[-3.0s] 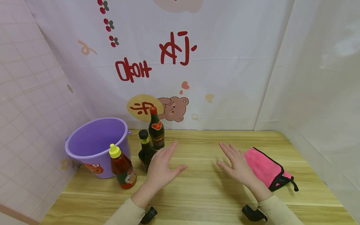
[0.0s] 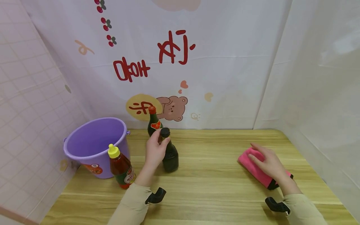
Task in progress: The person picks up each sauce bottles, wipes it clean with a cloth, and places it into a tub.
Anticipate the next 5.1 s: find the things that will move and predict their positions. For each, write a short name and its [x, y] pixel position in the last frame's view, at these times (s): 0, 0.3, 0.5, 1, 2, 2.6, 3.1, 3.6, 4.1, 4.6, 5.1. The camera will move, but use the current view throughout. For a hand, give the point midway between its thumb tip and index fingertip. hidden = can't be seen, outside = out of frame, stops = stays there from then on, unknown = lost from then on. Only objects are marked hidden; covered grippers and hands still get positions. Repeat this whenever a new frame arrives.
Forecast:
dark sauce bottle with black cap: [169, 153] [183, 152] [188, 153] [193, 153] stops
pink cloth with black trim: [260, 169] [260, 169] [260, 169] [260, 169] [261, 169] [260, 168] [260, 168] [256, 162] [234, 147] [217, 141] [212, 146]
left hand: [169, 135] [183, 135] [190, 136] [197, 137] [198, 137] [197, 137] [197, 137] [197, 137] [194, 133] stops
right hand: [251, 151] [250, 154] [249, 156] [247, 159] [249, 164] [250, 164] [253, 162] [250, 154] [229, 141] [212, 138] [205, 143]

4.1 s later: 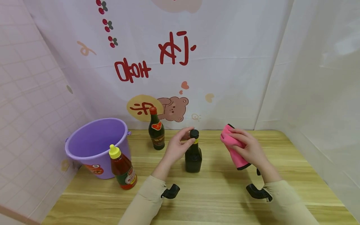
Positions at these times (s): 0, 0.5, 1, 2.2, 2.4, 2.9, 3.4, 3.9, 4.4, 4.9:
pink cloth with black trim: [235, 148] [217, 143] [212, 147] [213, 158] [214, 159] [215, 161] [216, 166] [216, 166] [221, 161] [218, 147]
right hand: [230, 142] [213, 139] [206, 144] [210, 157] [210, 160] [212, 161] [208, 167] [206, 170] [216, 160] [213, 144]

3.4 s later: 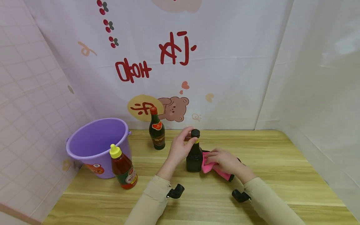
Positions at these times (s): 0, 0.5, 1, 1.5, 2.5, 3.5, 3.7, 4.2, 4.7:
pink cloth with black trim: [217, 166] [217, 166] [222, 161] [218, 147] [211, 146] [211, 153] [211, 154] [213, 158] [215, 160]
right hand: [208, 167] [206, 169] [216, 159] [213, 144] [205, 143] [206, 150] [207, 153] [209, 157] [211, 159]

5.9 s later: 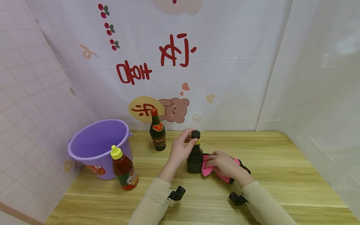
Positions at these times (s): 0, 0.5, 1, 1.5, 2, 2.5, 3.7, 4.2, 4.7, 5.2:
pink cloth with black trim: [217, 168] [224, 162] [228, 159] [228, 159] [227, 158] [221, 151] [213, 145] [212, 150] [214, 155] [216, 158]
right hand: [208, 169] [219, 160] [222, 156] [223, 156] [222, 154] [217, 148] [207, 142] [207, 148] [210, 153] [212, 157]

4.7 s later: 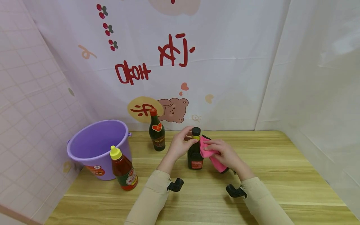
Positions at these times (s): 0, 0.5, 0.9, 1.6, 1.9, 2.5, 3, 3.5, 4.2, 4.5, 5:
pink cloth with black trim: [213, 154] [215, 158] [216, 159] [217, 166] [218, 166] [220, 149] [213, 144] [211, 148] [212, 153] [213, 155] [215, 158]
right hand: [209, 153] [211, 156] [213, 159] [210, 164] [212, 164] [215, 146] [208, 141] [206, 144] [207, 151] [209, 153] [211, 156]

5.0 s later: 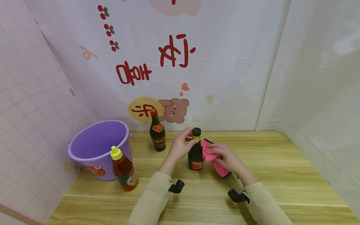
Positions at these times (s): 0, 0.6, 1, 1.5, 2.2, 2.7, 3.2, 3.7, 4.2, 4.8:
pink cloth with black trim: [215, 159] [217, 161] [217, 164] [218, 167] [218, 168] [222, 165] [226, 157] stops
right hand: [211, 157] [212, 160] [213, 164] [212, 166] [210, 166] [216, 161] [220, 154] stops

